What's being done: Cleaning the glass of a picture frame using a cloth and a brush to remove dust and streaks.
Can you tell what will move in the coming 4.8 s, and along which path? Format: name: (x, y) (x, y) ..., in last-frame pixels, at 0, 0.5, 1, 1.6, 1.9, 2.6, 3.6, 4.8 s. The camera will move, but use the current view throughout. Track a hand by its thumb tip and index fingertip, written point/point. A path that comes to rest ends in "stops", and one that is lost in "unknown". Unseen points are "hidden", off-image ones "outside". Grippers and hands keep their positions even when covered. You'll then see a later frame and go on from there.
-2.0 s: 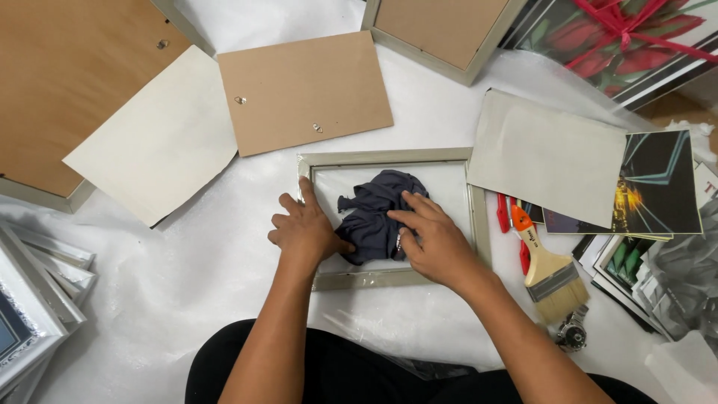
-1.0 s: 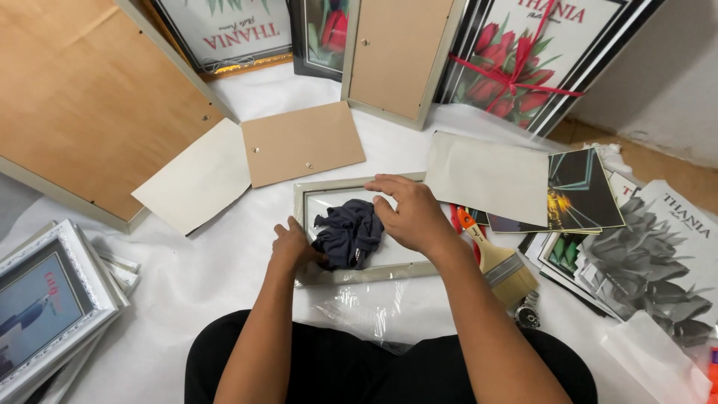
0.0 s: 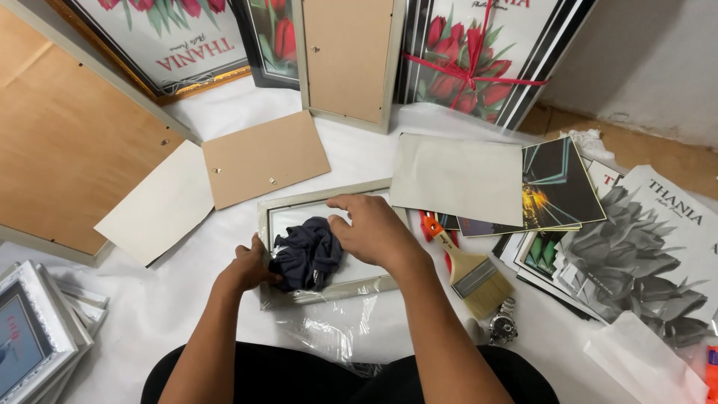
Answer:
dark navy cleaning cloth: (306, 255) (308, 250) (307, 236) (296, 231) (295, 233) (317, 235) (356, 228) (321, 240)
left hand: (277, 275)/(257, 239) (278, 267)/(252, 235) (296, 242)/(277, 240) (315, 237)/(281, 239) (313, 235)/(282, 234) (300, 233)/(302, 219) (272, 220)/(267, 210) (314, 241)/(321, 226)
right hand: (339, 219)/(328, 205) (334, 233)/(331, 223) (322, 246)/(325, 234) (322, 247)/(326, 237) (321, 248)/(325, 238) (313, 248)/(306, 230) (320, 248)/(346, 216) (337, 229)/(325, 226)

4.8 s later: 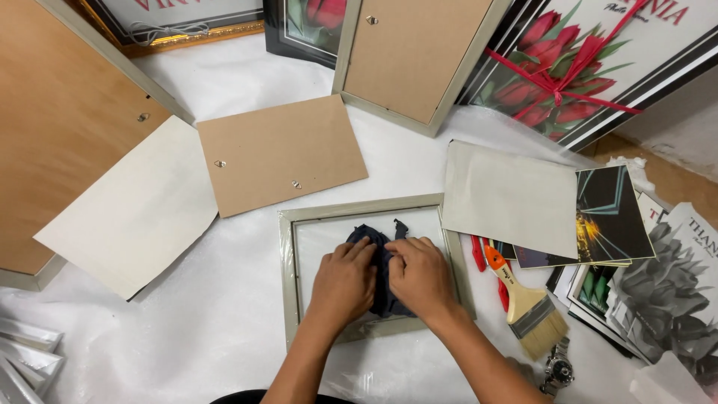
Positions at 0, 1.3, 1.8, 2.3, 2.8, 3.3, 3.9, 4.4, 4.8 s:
dark navy cleaning cloth: (379, 267) (362, 258) (392, 250) (395, 266) (407, 260) (407, 255) (403, 248) (402, 243) (401, 243)
left hand: (372, 270)/(374, 248) (369, 263)/(355, 240) (352, 249)/(346, 232) (355, 250)/(345, 234) (379, 276)/(381, 270) (413, 311)/(407, 286) (385, 283)/(380, 259) stops
right hand: (399, 255)/(382, 250) (377, 270)/(367, 239) (371, 271)/(373, 240) (382, 250)/(398, 229) (405, 243)/(421, 226) (407, 248)/(422, 231) (460, 251)/(450, 238) (453, 250)/(448, 220) (453, 255)/(447, 228)

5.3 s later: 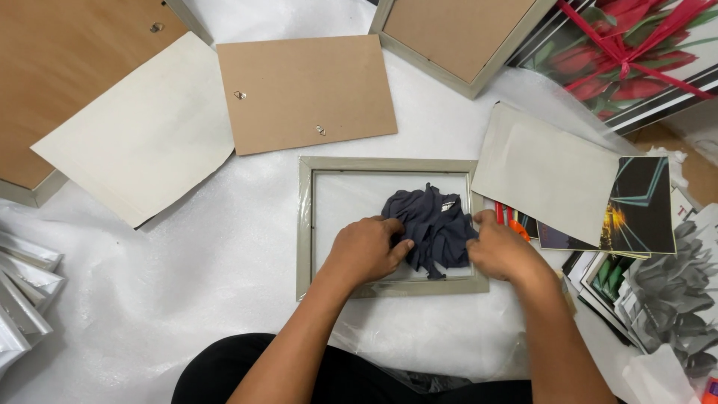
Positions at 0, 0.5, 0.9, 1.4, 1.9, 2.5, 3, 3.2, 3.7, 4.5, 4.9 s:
dark navy cleaning cloth: (429, 228) (430, 226) (437, 221) (436, 220) (418, 222) (415, 221) (395, 220) (409, 214) (389, 220) (374, 216) (369, 216)
left hand: (405, 243)/(398, 232) (415, 251)/(414, 234) (413, 245)/(413, 211) (410, 241)/(411, 210) (392, 213)/(385, 182) (371, 196)/(361, 171) (369, 197)/(361, 174) (365, 196)/(357, 174) (375, 210)/(376, 198) (352, 233)/(340, 232) (379, 250)/(348, 226)
right hand: (473, 246)/(481, 224) (470, 246)/(474, 245) (472, 260)/(475, 261) (458, 248)/(460, 242) (407, 265)/(401, 256) (412, 259)/(403, 246) (382, 271)/(372, 262) (405, 260)/(391, 243) (371, 283)/(368, 284) (375, 280)/(373, 284) (411, 241)/(385, 229)

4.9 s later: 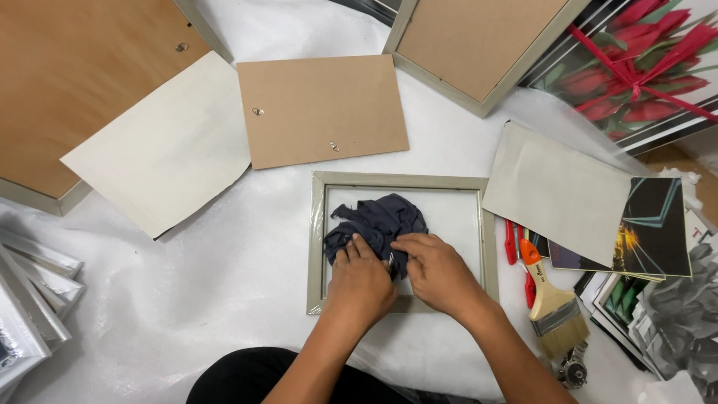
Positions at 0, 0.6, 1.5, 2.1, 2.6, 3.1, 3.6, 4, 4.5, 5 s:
dark navy cleaning cloth: (376, 232) (372, 216) (427, 229) (434, 232) (430, 235) (391, 236) (391, 230) (424, 244) stops
left hand: (386, 266)/(355, 241) (378, 235)/(350, 207) (370, 250)/(376, 232) (340, 223)/(344, 201) (353, 232)/(354, 211) (398, 254)/(375, 215) (399, 249)/(387, 215) (354, 221)/(366, 206) (369, 220)/(369, 205) (370, 220)/(368, 205)
right hand: (418, 258)/(392, 246) (412, 253)/(395, 241) (403, 253)/(403, 225) (402, 256)/(404, 223) (401, 254)/(415, 216) (418, 235)/(407, 210) (408, 235)/(393, 214) (411, 229)/(431, 207) (409, 228)/(440, 208) (423, 219)/(448, 203)

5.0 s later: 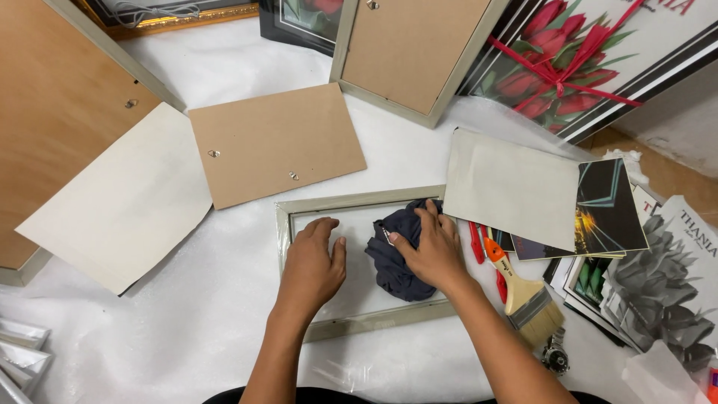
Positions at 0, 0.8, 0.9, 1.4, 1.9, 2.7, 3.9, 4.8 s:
dark navy cleaning cloth: (404, 251) (406, 247) (393, 252) (397, 253) (384, 257) (347, 240) (345, 249) (337, 253)
left hand: (339, 239)/(337, 225) (336, 240)/(336, 224) (336, 240)/(336, 224) (341, 250)/(335, 230) (378, 252)/(375, 233) (350, 237)/(307, 228) (296, 281)/(260, 239) (304, 235)/(249, 213)
right hand: (394, 230)/(418, 211) (377, 248)/(399, 217) (366, 257)/(383, 232) (387, 236)/(402, 217) (402, 239)/(389, 232) (371, 275)/(366, 259) (346, 277)/(336, 257) (342, 302)/(330, 293)

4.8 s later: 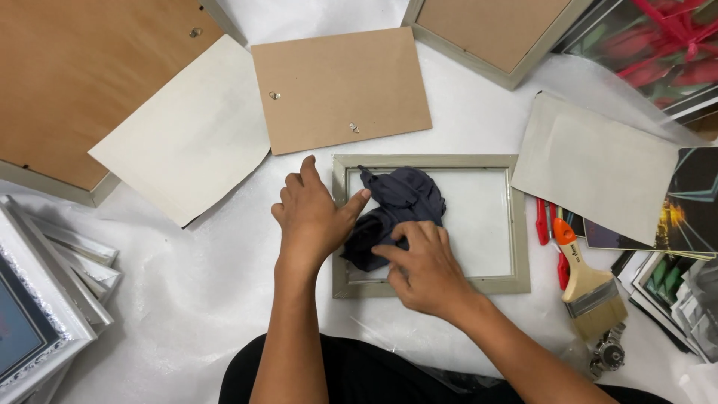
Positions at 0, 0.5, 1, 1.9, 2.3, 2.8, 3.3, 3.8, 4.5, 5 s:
dark navy cleaning cloth: (393, 215) (395, 218) (416, 220) (445, 218) (455, 230) (461, 230) (422, 209) (426, 211) (429, 220) (446, 216)
left hand: (366, 193)/(308, 164) (368, 194)/(313, 165) (374, 197)/(321, 165) (385, 205)/(338, 167) (386, 206)/(339, 168) (387, 207)/(339, 167) (389, 209)/(345, 171) (392, 214)/(356, 175) (417, 227)/(428, 199) (418, 236)/(421, 204)
right hand: (394, 267)/(381, 256) (416, 261)/(393, 260) (439, 271)/(419, 270) (506, 258)/(484, 255) (510, 265)/(504, 264) (504, 264)/(505, 267) (436, 240)/(460, 213) (447, 255)/(474, 222) (459, 244)/(450, 254) (424, 232)/(420, 197)

